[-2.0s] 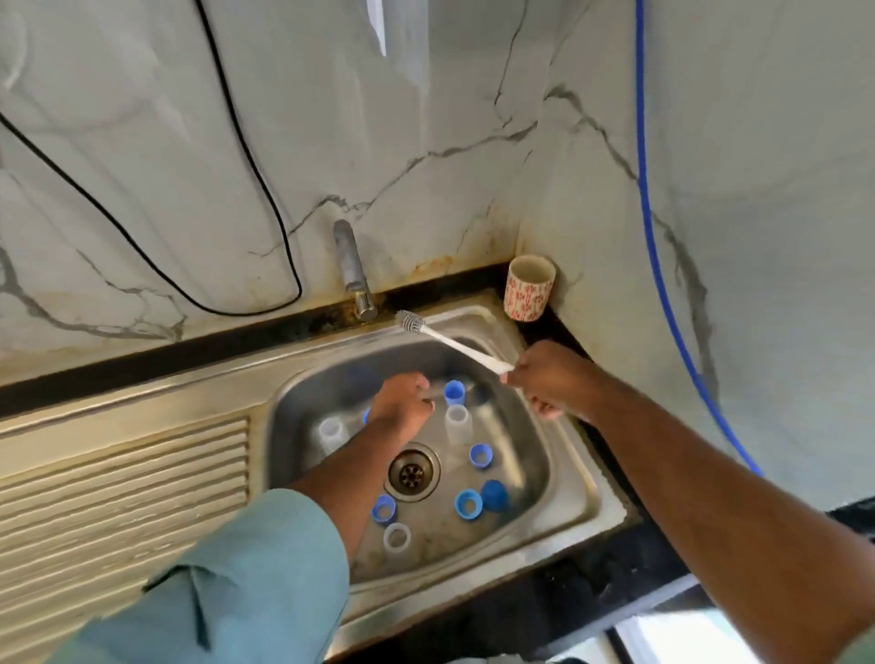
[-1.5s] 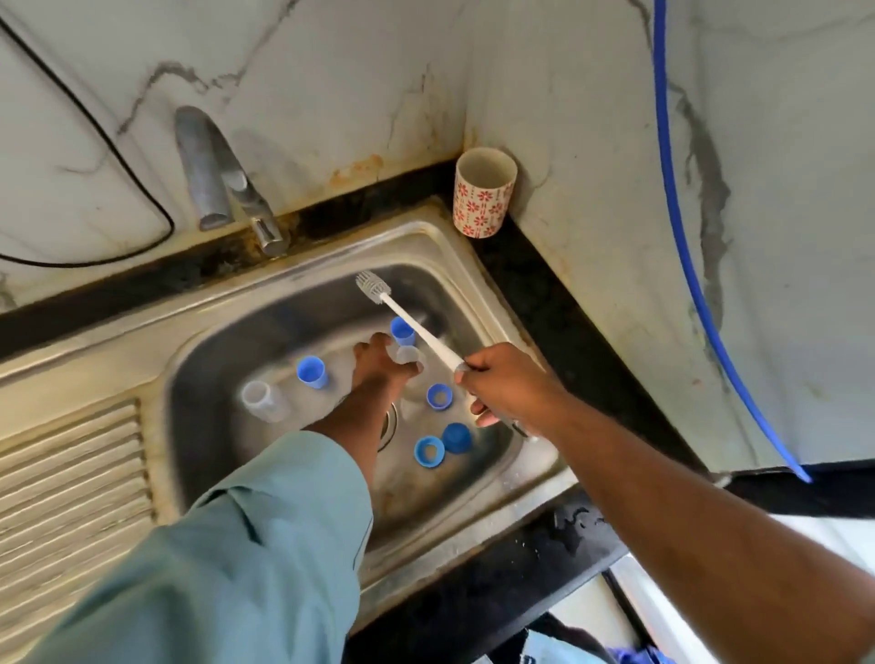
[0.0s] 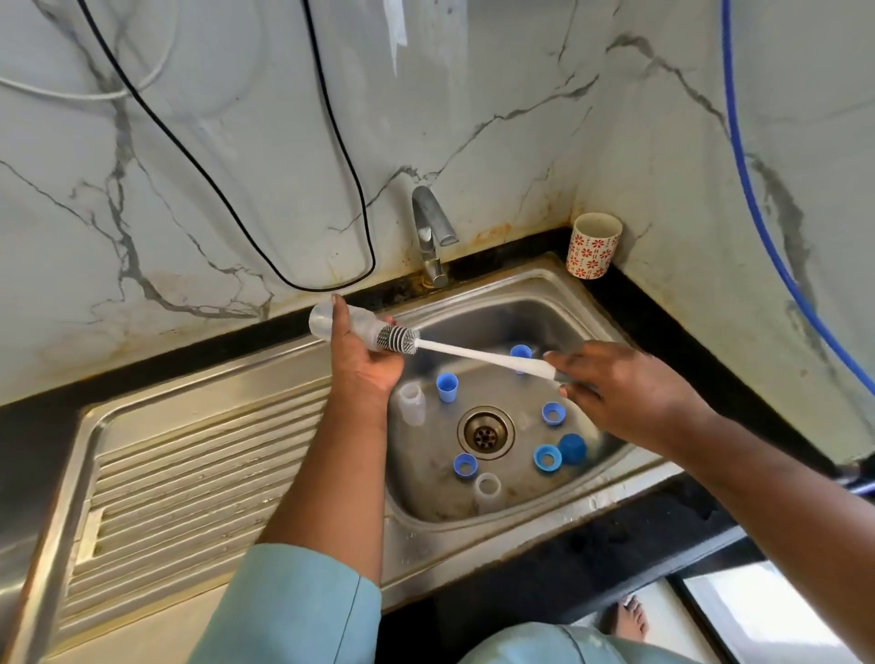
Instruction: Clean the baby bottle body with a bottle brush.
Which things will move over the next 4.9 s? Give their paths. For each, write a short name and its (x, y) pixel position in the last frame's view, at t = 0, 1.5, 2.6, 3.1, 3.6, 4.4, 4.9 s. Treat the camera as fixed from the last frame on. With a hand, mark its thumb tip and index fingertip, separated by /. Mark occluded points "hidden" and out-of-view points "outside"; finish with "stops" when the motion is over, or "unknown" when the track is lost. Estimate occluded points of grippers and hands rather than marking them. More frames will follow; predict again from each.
white and grey bottle brush: (506, 361) (463, 359) (442, 349) (442, 370) (447, 352) (431, 372) (440, 370)
clear plastic baby bottle body: (350, 326) (359, 310) (327, 304) (339, 313) (352, 304) (327, 327) (314, 309)
left hand: (348, 287)/(365, 304) (336, 282)/(376, 293) (321, 278)/(340, 288) (322, 293)/(359, 298) (341, 292)/(355, 296) (291, 297)/(329, 303) (283, 289)/(319, 293)
right hand: (560, 386)/(542, 350) (501, 377)/(493, 371) (473, 356)/(470, 365) (468, 376)/(467, 392) (475, 361)/(477, 361) (456, 381)/(456, 394) (452, 359)/(443, 392)

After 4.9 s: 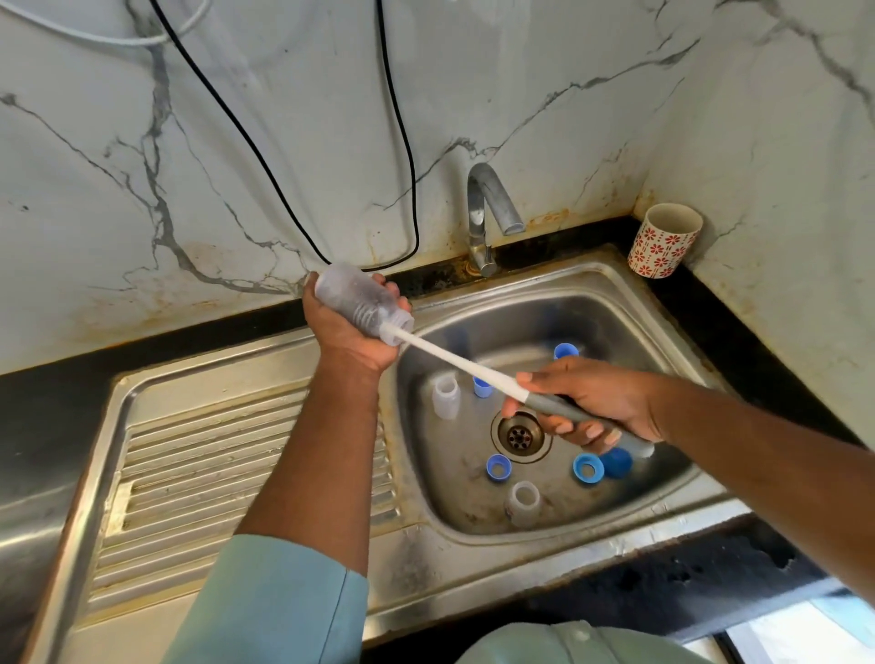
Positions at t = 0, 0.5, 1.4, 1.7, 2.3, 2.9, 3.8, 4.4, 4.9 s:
white and grey bottle brush: (499, 381) (481, 357) (483, 342) (485, 359) (481, 361) (495, 389) (478, 365) (474, 381) (477, 387)
clear plastic baby bottle body: (362, 301) (368, 307) (355, 309) (364, 306) (368, 300) (361, 319) (363, 332) (356, 325) (355, 332)
left hand: (327, 274)/(367, 282) (342, 281)/(368, 288) (320, 298)/(356, 286) (326, 290)/(360, 287) (328, 281)/(363, 281) (329, 299)/(351, 300) (344, 313)/(354, 306) (317, 305)/(349, 308) (338, 322)/(350, 329)
right hand: (515, 370)/(501, 406) (498, 366)/(506, 388) (521, 355)/(547, 362) (511, 379)/(534, 401) (505, 382)/(522, 408) (515, 399)/(543, 431) (515, 377)/(536, 382) (494, 396)/(520, 417) (502, 390)/(532, 421)

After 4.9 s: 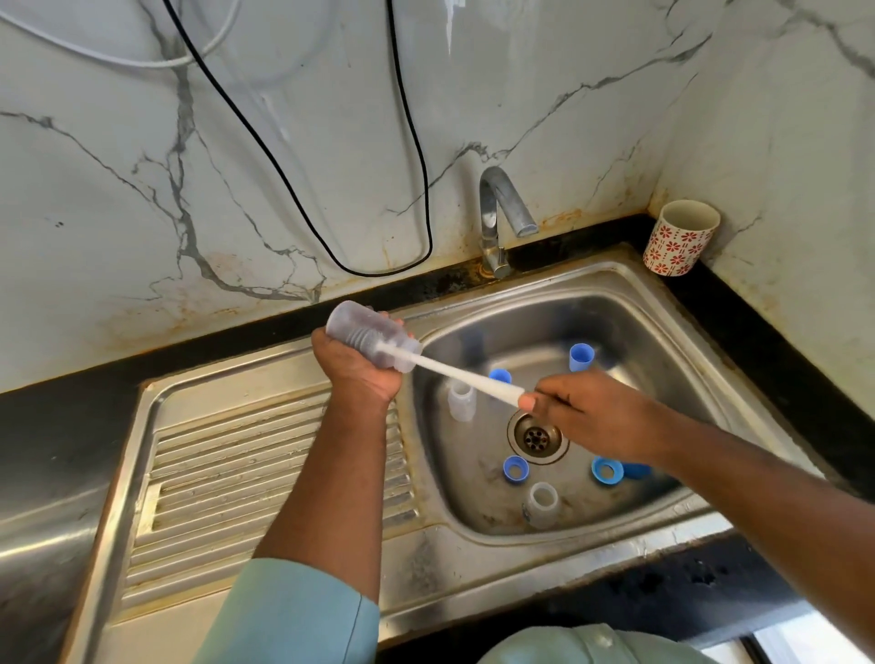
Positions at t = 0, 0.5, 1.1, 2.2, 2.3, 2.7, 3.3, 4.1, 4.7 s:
white and grey bottle brush: (492, 387) (480, 393) (508, 372) (533, 355) (536, 365) (528, 364) (534, 338) (528, 363) (511, 359)
clear plastic baby bottle body: (372, 335) (379, 318) (394, 324) (417, 335) (426, 351) (419, 336) (423, 345) (390, 334) (405, 336)
left hand: (354, 326)/(366, 333) (369, 292)/(373, 302) (369, 302)/(392, 304) (384, 275)/(395, 305) (391, 275)/(404, 311) (353, 289)/(390, 311) (378, 292)/(400, 313) (363, 288)/(365, 303) (368, 288)/(371, 299)
right hand: (518, 390)/(549, 421) (504, 400)/(537, 433) (530, 377)/(557, 403) (560, 375)/(595, 385) (568, 366)/(589, 362) (553, 369)/(590, 396) (558, 333)/(590, 331) (567, 378)/(597, 397) (548, 368)/(578, 389)

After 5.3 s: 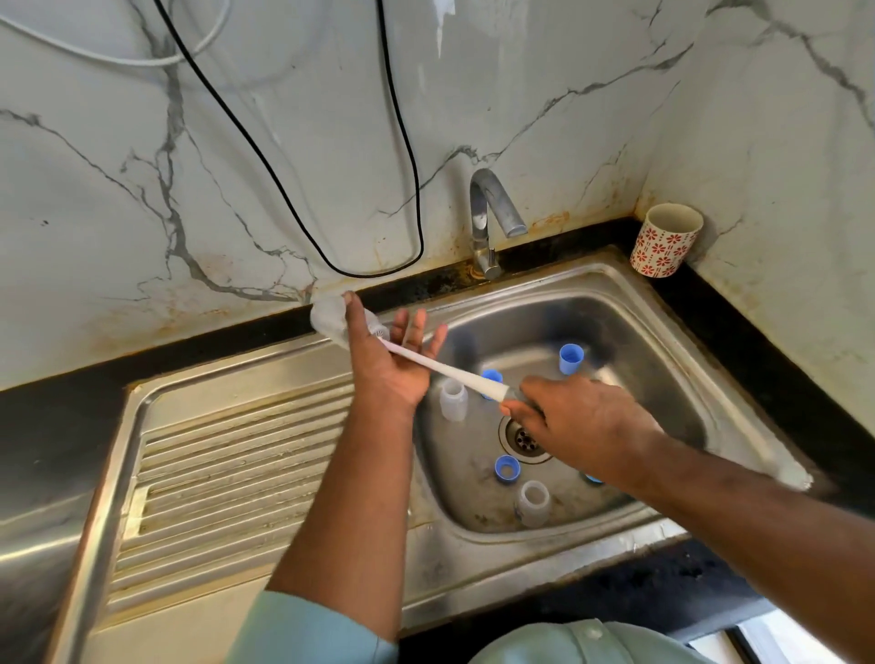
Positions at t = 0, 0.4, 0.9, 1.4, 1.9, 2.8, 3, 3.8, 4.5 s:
white and grey bottle brush: (477, 383) (499, 386) (513, 393) (512, 385) (515, 373) (518, 377) (523, 389) (501, 375) (526, 362)
clear plastic baby bottle body: (350, 324) (338, 298) (358, 295) (369, 294) (371, 294) (369, 295) (378, 288) (370, 290) (363, 316)
left hand: (365, 288)/(395, 309) (385, 291)/(393, 300) (379, 276)/(408, 299) (382, 278)/(417, 299) (384, 278)/(424, 302) (384, 276)/(423, 299) (390, 274)/(429, 299) (394, 276)/(419, 298) (393, 290)/(418, 310)
right hand: (503, 395)/(538, 416) (531, 390)/(554, 423) (541, 392)/(544, 439) (532, 384)/(527, 426) (533, 388)/(542, 397) (526, 414)/(540, 393) (528, 379)/(530, 426) (495, 375)/(501, 407) (549, 375)/(531, 328)

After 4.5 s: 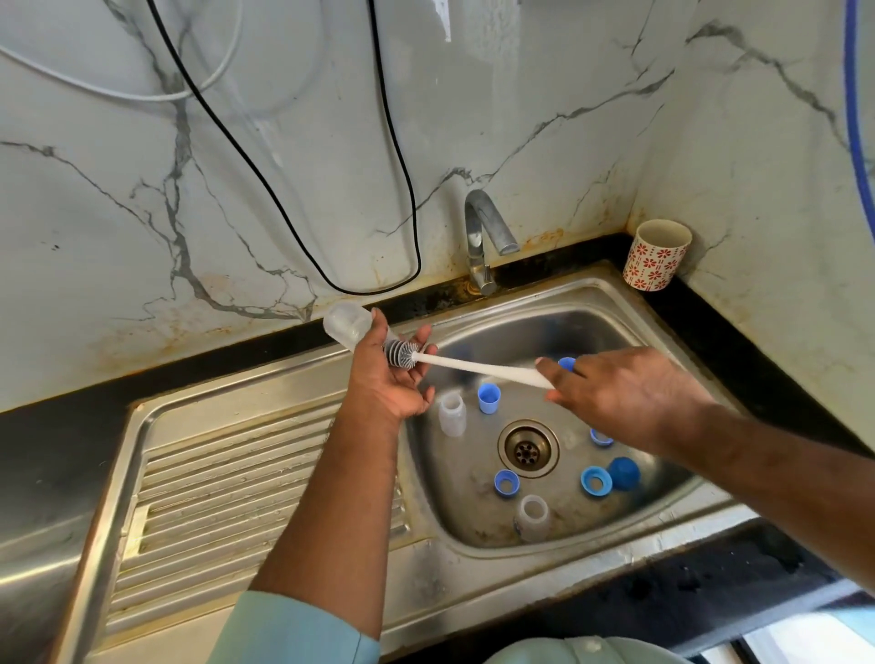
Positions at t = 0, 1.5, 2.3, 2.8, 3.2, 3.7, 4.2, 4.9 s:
white and grey bottle brush: (520, 375) (535, 374) (519, 362) (501, 359) (500, 363) (510, 369) (509, 356) (522, 377)
clear plastic baby bottle body: (361, 333) (370, 307) (389, 318) (375, 316) (359, 322) (364, 316) (371, 298) (384, 313)
left hand: (390, 307)/(415, 325) (375, 301)/(388, 307) (422, 305)/(362, 310) (409, 309)/(356, 304) (385, 313)/(340, 313) (385, 296)/(352, 298) (392, 292)/(362, 278) (388, 282)/(374, 296)
right hand: (541, 387)/(524, 342) (546, 381)/(534, 397) (536, 375)/(505, 345) (509, 365)/(486, 340) (511, 368)/(487, 353) (514, 370)/(496, 377) (505, 351)/(497, 365) (527, 376)/(519, 393)

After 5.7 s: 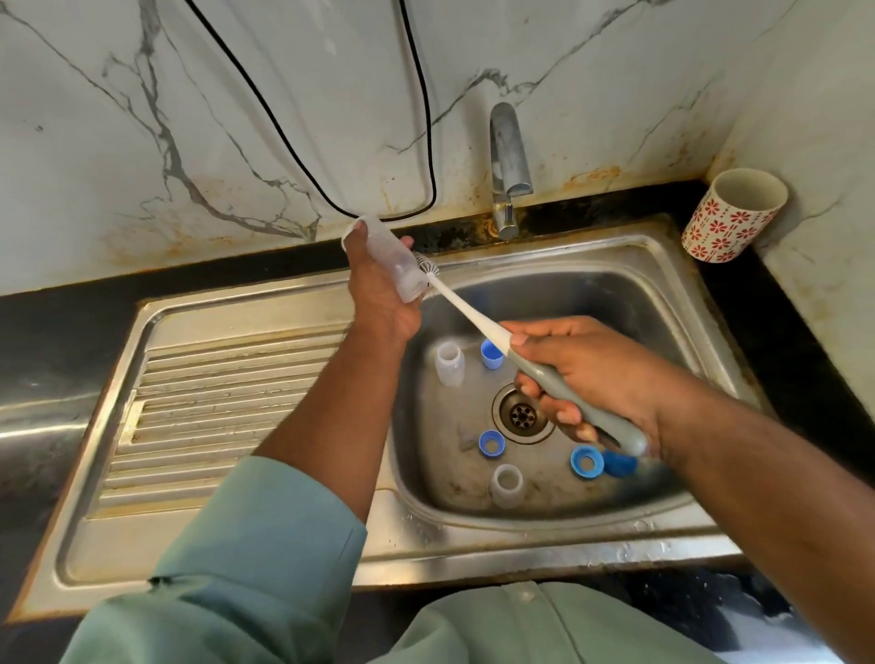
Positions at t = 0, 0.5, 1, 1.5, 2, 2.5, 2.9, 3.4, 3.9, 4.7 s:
white and grey bottle brush: (509, 344) (514, 321) (522, 333) (521, 331) (498, 337) (504, 356) (506, 344) (506, 335) (502, 333) (487, 354)
clear plastic baby bottle body: (388, 257) (393, 231) (394, 223) (389, 231) (385, 250) (370, 231) (384, 237) (385, 250) (392, 250) (367, 249)
left hand: (365, 223)/(384, 238) (368, 203)/(395, 220) (397, 190)/(381, 223) (404, 205)/(365, 231) (403, 221)/(364, 249) (383, 199)/(352, 234) (399, 209)/(361, 233) (406, 227)/(359, 251) (409, 230)/(360, 234) (373, 219)/(371, 229)
right hand: (514, 335)/(483, 323) (525, 334)/(501, 298) (535, 337)/(502, 308) (535, 323)/(513, 344) (514, 363)/(499, 313) (514, 368)/(491, 333) (511, 345)/(489, 344) (521, 359)/(499, 317) (512, 349)/(491, 314) (507, 373)/(482, 331)

